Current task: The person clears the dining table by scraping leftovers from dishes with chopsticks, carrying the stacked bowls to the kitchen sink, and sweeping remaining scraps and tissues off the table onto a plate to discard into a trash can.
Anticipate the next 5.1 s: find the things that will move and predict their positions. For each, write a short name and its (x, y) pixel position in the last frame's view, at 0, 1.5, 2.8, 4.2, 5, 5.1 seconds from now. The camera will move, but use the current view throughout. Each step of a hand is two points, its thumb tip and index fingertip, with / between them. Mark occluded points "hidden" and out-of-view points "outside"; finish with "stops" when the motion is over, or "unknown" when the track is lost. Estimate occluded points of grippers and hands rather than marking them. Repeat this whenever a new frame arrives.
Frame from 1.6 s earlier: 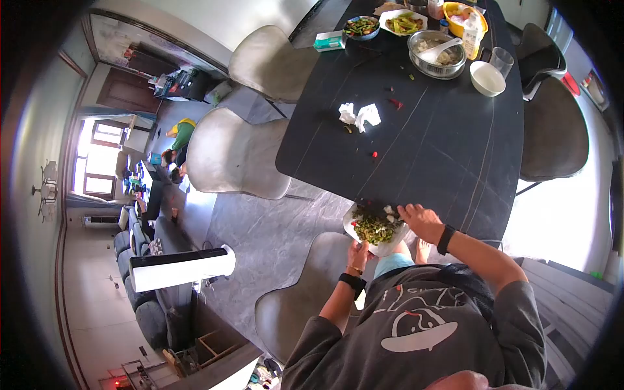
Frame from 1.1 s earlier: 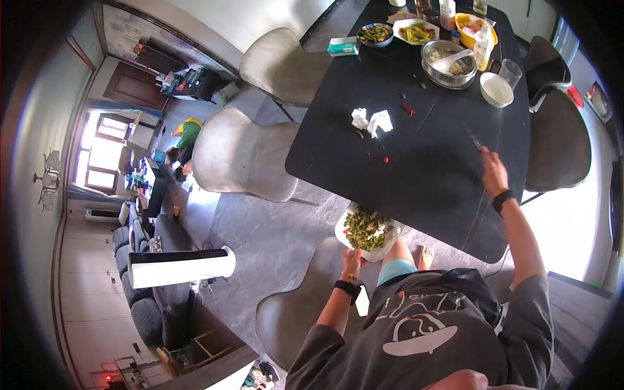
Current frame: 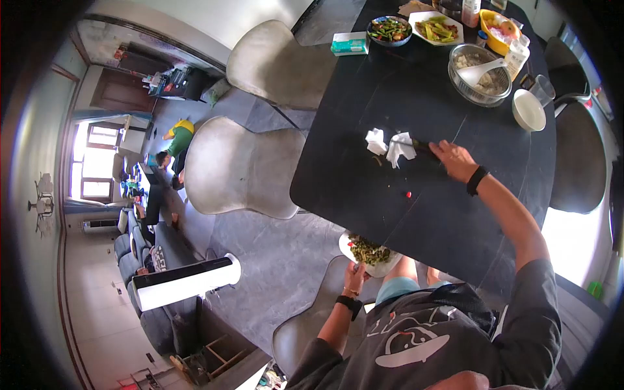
white square plate: (371, 253) (374, 255) (365, 246) (364, 252) (290, 243) (282, 242)
bunch of black chopsticks: (423, 146) (399, 245) (376, 210) (413, 216) (426, 116) (426, 111)
larger crumpled white tissue: (400, 149) (370, 244) hidden hidden hidden hidden
smaller crumpled white tissue: (376, 141) (376, 141) (368, 221) hidden hidden hidden
left hand: (363, 262)/(363, 259) (368, 275)/(366, 269) (353, 257)/(354, 251) (346, 258)/(349, 253) (275, 259)/(277, 253) (268, 257)/(270, 252)
right hand: (447, 158)/(433, 144) (427, 253)/(411, 240) (404, 210)/(386, 204) (426, 242)/(424, 221) (416, 125)/(430, 113) (418, 112)/(437, 98)

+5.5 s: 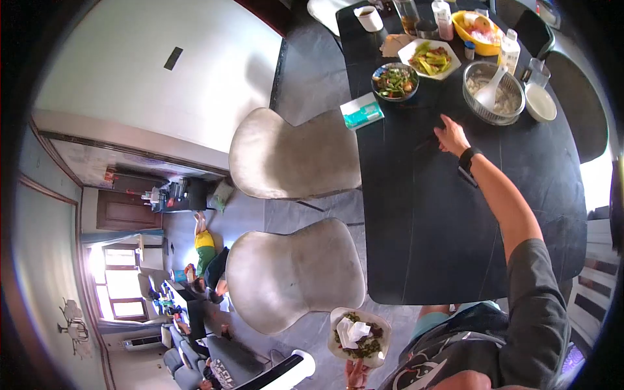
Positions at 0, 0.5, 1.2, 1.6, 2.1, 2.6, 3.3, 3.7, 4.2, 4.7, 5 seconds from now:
white square plate: (359, 337) (369, 328) (365, 318) (362, 321) (361, 322) (366, 320) (372, 318) (375, 312) (377, 310) (371, 317) (357, 326)
bunch of black chopsticks: (433, 138) (414, 126) (458, 171) (460, 164) (469, 168) (474, 172) (472, 154) (511, 198) (515, 187) (507, 158) (475, 163)
left hand: (360, 357)/(357, 348) (369, 347)/(364, 339) (360, 344)/(358, 334) (357, 347)/(355, 337) (358, 347)/(354, 337) (360, 346)/(360, 336) (364, 345)/(364, 335) (366, 339)/(368, 331) (367, 338)/(368, 328) (364, 343)/(363, 333) (358, 349)/(353, 340)
right hand: (439, 137)/(441, 116) (426, 123)/(411, 104) (463, 191)/(472, 170) (472, 188)/(475, 178) (477, 187)/(484, 186) (482, 199)/(498, 186) (486, 189)/(487, 179) (502, 192)/(501, 188) (513, 193)/(513, 190) (521, 184)/(523, 174) (495, 184)/(491, 168)

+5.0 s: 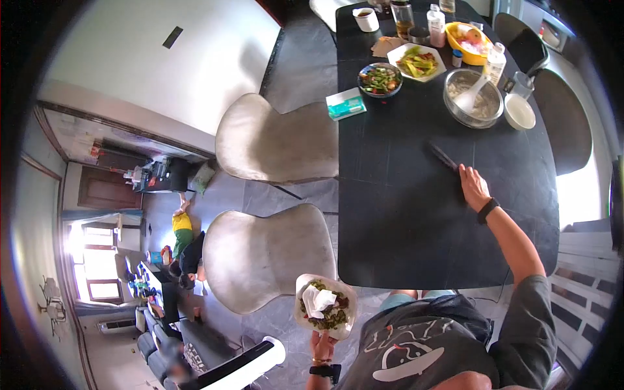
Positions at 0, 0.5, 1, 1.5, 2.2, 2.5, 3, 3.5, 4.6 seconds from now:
white square plate: (326, 306) (329, 309) (334, 316) (351, 298) (363, 294) (355, 298) (368, 302) (418, 305) (465, 322)
bunch of black chopsticks: (448, 160) (407, 114) (398, 108) (395, 221) (389, 245) (349, 305) (451, 205) (499, 258) (556, 255)
red food scrap: (443, 151) (443, 151) (443, 151) (414, 192) (369, 246) hidden hidden hidden hidden
left hand: (326, 329)/(322, 320) (335, 330)/(330, 323) (345, 334)/(341, 327) (352, 314)/(349, 310) (357, 301)/(356, 297) (352, 307)/(351, 301) (365, 318)/(361, 311) (416, 325)/(411, 320) (448, 350)/(447, 340)
right hand: (466, 180)/(463, 165) (435, 128)/(423, 112) (421, 110)/(409, 100) (419, 221)/(398, 213) (412, 258)/(406, 243) (379, 303)/(364, 289) (470, 227)/(469, 213) (516, 271)/(513, 255) (555, 282)/(556, 278)

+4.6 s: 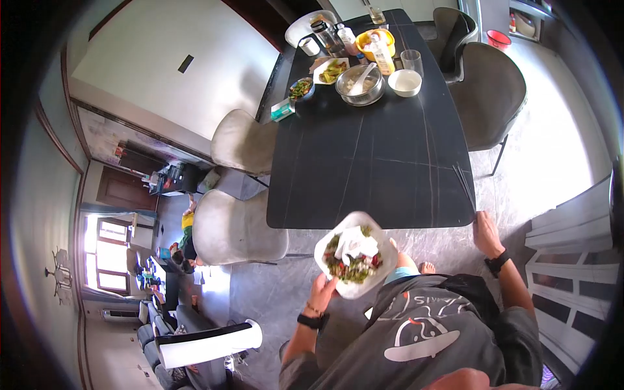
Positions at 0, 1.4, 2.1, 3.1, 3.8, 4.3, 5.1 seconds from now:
white square plate: (355, 254) (421, 134) (459, 140) (534, 86) (538, 61) (522, 44) (510, 20)
bunch of black chopsticks: (467, 191) (472, 122) (529, 121) (558, 72) (563, 55) (537, 28) (520, 10)
left hand: (336, 279)/(337, 271) (399, 144)/(401, 143) (445, 152)/(444, 150) (526, 89)/(524, 91) (536, 64)/(533, 64) (519, 47)/(517, 48) (509, 21)/(508, 23)
right hand: (478, 224)/(477, 218) (471, 137)/(470, 139) (529, 128)/(522, 126) (562, 75)/(553, 70) (562, 53)/(559, 51) (535, 28)/(537, 28) (522, 11)/(520, 10)

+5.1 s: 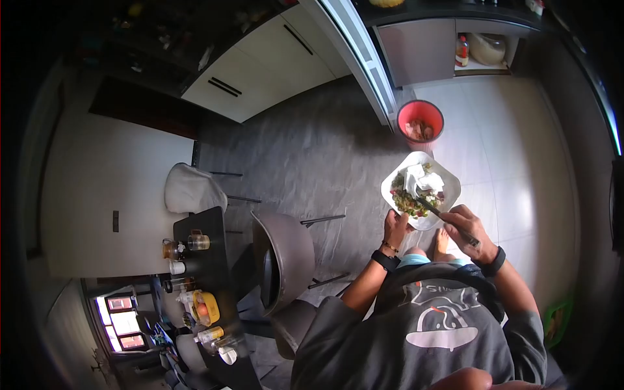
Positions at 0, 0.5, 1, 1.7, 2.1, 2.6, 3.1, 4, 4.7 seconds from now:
white square plate: (420, 190) (419, 133) (412, 114) (412, 112) (414, 116) (414, 119) (412, 115) stops
bunch of black chopsticks: (444, 216) (431, 125) (411, 84) (416, 96) (422, 97) (431, 106) (431, 103) (435, 95) (425, 97)
left hand: (408, 211)/(407, 207) (410, 149)/(407, 148) (404, 121)/(401, 122) (409, 117)/(405, 121) (413, 119)/(403, 120) (412, 122)/(403, 122) (409, 119)/(400, 121) (405, 115)/(397, 117) (404, 115)/(398, 116)
right hand: (450, 226)/(446, 215) (439, 129)/(436, 124) (414, 85)/(412, 84) (416, 98)/(414, 95) (421, 98)/(419, 95) (431, 107)/(429, 104) (436, 107)/(432, 102) (443, 94)/(439, 95) (431, 101)/(427, 97)

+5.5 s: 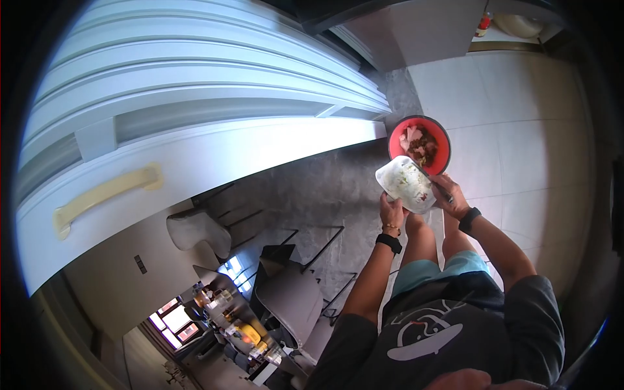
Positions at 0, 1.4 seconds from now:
bunch of black chopsticks: (434, 183) (445, 201)
left hand: (400, 199)/(390, 190) (388, 198)/(376, 190)
right hand: (435, 189)/(431, 179) (446, 204)/(441, 197)

